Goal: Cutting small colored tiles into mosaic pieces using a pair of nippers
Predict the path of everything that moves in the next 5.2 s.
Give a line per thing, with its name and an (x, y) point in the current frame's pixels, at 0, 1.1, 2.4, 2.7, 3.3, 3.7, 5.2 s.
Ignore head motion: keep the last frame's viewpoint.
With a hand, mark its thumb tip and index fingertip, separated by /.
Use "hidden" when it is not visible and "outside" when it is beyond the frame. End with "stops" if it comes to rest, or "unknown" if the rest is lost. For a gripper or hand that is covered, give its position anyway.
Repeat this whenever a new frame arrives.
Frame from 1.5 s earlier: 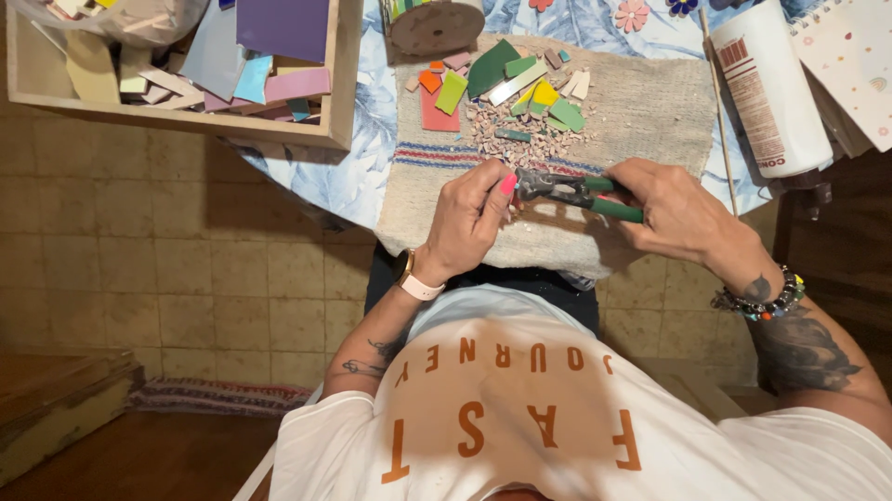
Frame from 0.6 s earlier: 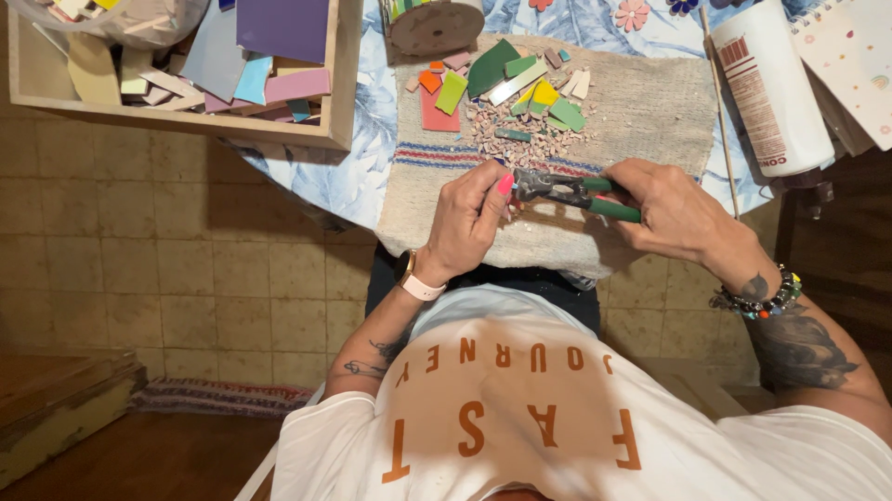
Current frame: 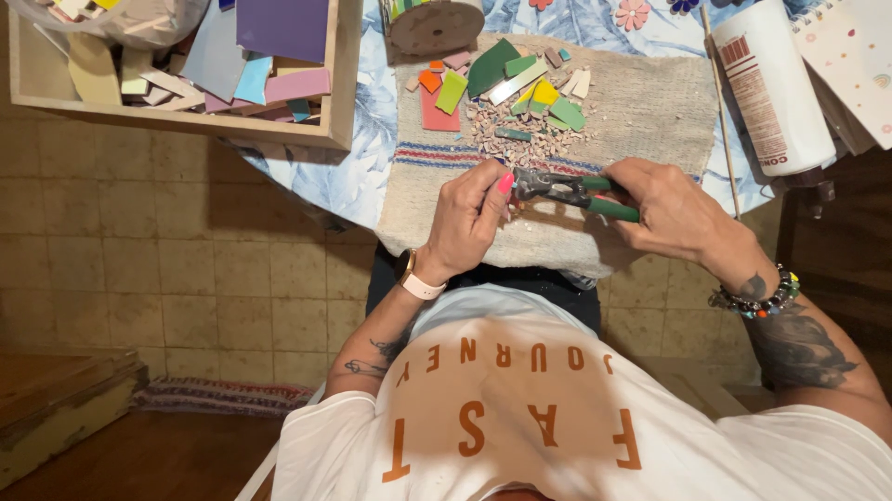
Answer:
small light blue tile piece: hidden hidden (550, 200) (549, 207) (536, 194) (526, 184) hidden
left hand: (507, 178)/(506, 200) (510, 177)/(513, 205) (542, 198)/(549, 215) (530, 189)/(541, 208) (540, 201)/(529, 226) (521, 184)/(509, 203) (531, 188)/(519, 202)
right hand: (621, 214)/(618, 197) (605, 206)/(601, 190) (551, 210)/(586, 183) (553, 213)/(585, 182) (546, 220)/(568, 183) (606, 222)/(593, 202) (597, 215)/(607, 220)

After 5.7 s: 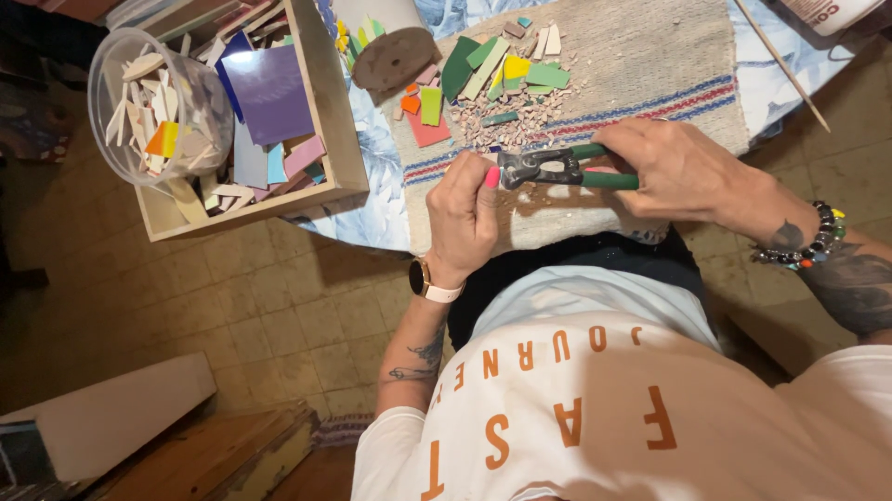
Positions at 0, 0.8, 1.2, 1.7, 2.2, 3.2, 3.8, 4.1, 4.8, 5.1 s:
green-handled tile nippers: (563, 167) (563, 168) (564, 170) (564, 170) (569, 165) (568, 155) (573, 149) (573, 145) (582, 131) (583, 129)
small light blue tile piece: hidden hidden hidden hidden (496, 170) (533, 174) (530, 179) (532, 177) (538, 187) (540, 185)
left hand: (489, 171)/(493, 186) (489, 175)/(491, 188) (490, 174)/(492, 187) (491, 176)/(491, 190) (490, 176)/(492, 189) (511, 174)/(540, 195) (512, 179)/(543, 195) (509, 181)/(539, 198) (528, 180)/(539, 205) (533, 182)/(541, 203)
right hand: (603, 169)/(615, 161) (604, 167)/(623, 168) (608, 174)/(622, 170) (605, 177)/(622, 171) (610, 163)/(623, 170) (544, 183)/(559, 148) (541, 180)/(549, 158) (540, 180)/(548, 157) (542, 193)/(543, 159) (541, 193)/(543, 156)

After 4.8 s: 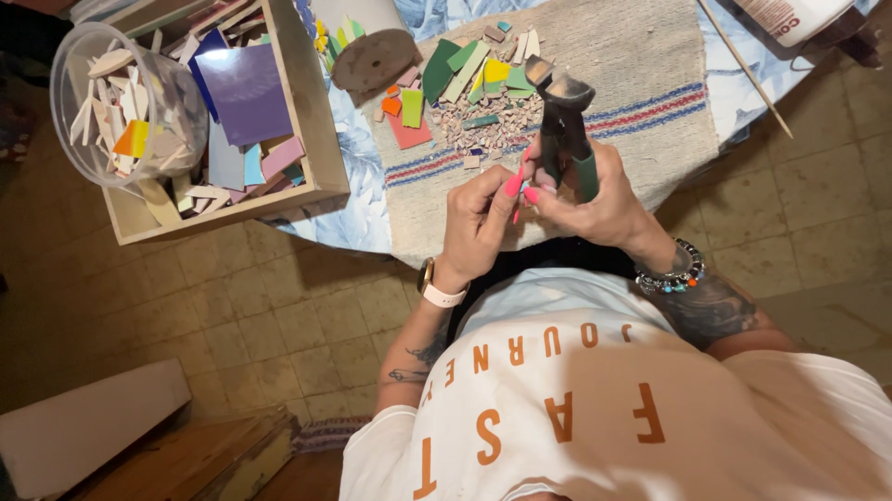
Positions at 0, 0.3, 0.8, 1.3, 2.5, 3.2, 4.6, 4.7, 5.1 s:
green-handled tile nippers: (567, 131) (568, 128) (551, 166) (547, 175) stops
small light blue tile piece: (524, 186) (526, 184) (476, 174) (480, 175) (483, 179) (480, 172) (477, 178) hidden hidden
left hand: (514, 179)/(525, 204) (519, 181)/(527, 202) (461, 171)/(475, 192) (462, 172)/(475, 191) (471, 176)/(476, 194) (466, 175)/(476, 179) (470, 174)/(470, 197) stops
right hand: (528, 192)/(529, 158) (526, 192)/(528, 155) (583, 176)/(577, 152) (571, 192)/(569, 156) (603, 188)/(581, 166) (602, 191)/(580, 172) (604, 195)/(585, 177) (598, 190)/(593, 183) (601, 191)/(574, 167)

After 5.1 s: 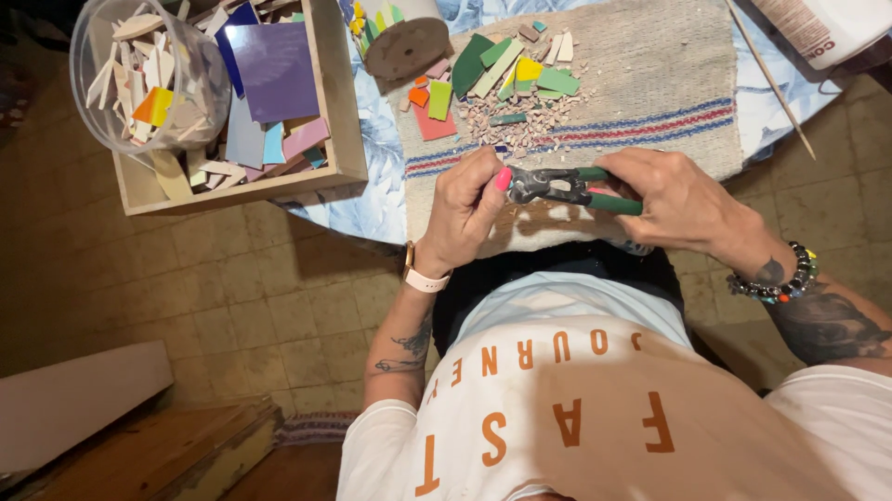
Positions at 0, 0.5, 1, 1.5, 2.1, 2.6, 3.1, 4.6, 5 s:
green-handled tile nippers: (570, 186) (570, 188) (573, 185) (574, 183) (598, 118) (599, 174) (568, 178) (557, 183) (555, 183)
left hand: (505, 174)/(498, 195) (503, 177)/(494, 199) (503, 176)/(495, 195) (505, 172)/(499, 195) (467, 182)/(483, 208) (498, 177)/(505, 208) (484, 182)/(502, 206) (479, 192)/(495, 207) (472, 194)/(490, 211)
right hand: (624, 201)/(599, 175) (621, 200)/(616, 193) (622, 203)/(602, 165) (629, 204)/(605, 164) (589, 161)/(644, 99) (617, 199)/(632, 149) (586, 193)/(617, 147) (569, 198)/(591, 146) (565, 193)/(586, 141)

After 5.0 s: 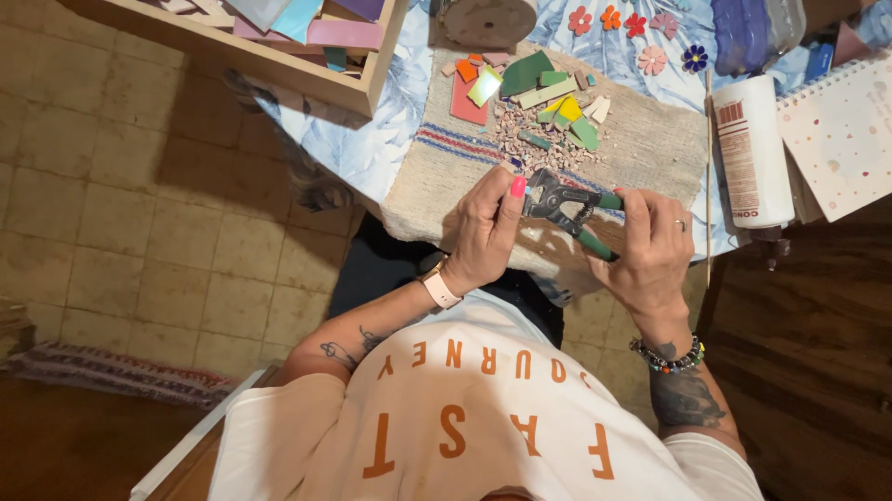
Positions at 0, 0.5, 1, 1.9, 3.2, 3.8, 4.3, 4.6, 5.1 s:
green-handled tile nippers: (574, 210) (577, 213) (578, 212) (571, 217) (567, 214) (597, 183) (586, 179) (590, 180) (597, 192)
small light blue tile piece: (528, 191) (527, 194) (531, 195) (529, 200) (528, 197) (520, 181) (530, 192) (571, 181) (639, 161)
left hand: (517, 182)/(515, 206) (514, 187)/(515, 210) (521, 188)/(520, 209) (522, 188)/(514, 217) (517, 189)/(515, 215) (513, 178)/(525, 193) (521, 192)/(532, 203) (564, 194)/(554, 215) (648, 146)/(637, 166)
right hand: (577, 223)/(621, 189) (583, 225)/(625, 191) (589, 224)/(633, 190) (592, 223)/(628, 194) (591, 226)/(624, 207) (591, 222)/(659, 184) (582, 221)/(653, 180) (590, 220)/(660, 171) (627, 177)/(642, 159)

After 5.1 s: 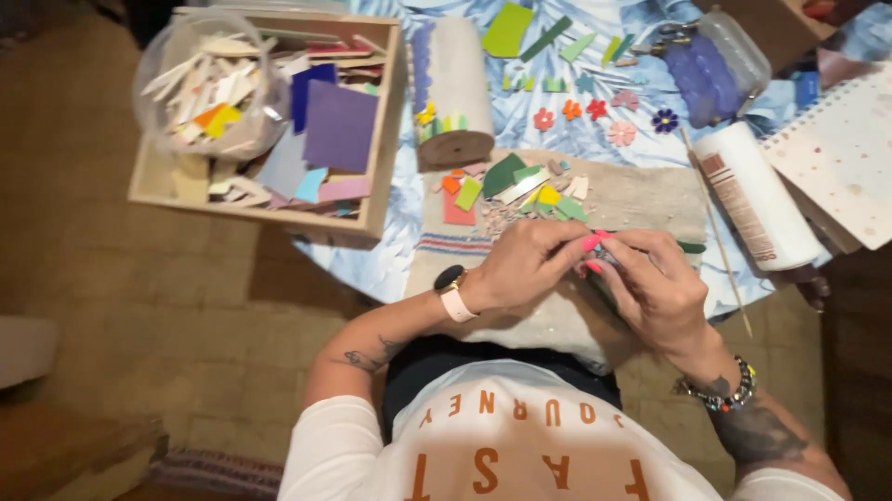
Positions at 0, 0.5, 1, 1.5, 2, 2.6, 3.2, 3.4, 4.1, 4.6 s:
small light blue tile piece: (596, 250) (625, 140) (646, 62) stops
left hand: (593, 240)/(592, 256) (567, 183)/(579, 168) (568, 182)/(567, 184) (560, 194)/(566, 190) (563, 195)/(568, 197) stops
right hand: (595, 262)/(601, 246) (661, 114)/(668, 99) (656, 53)/(664, 47) (653, 57)/(659, 47) (657, 59)/(665, 49) (655, 62)/(655, 49) stops

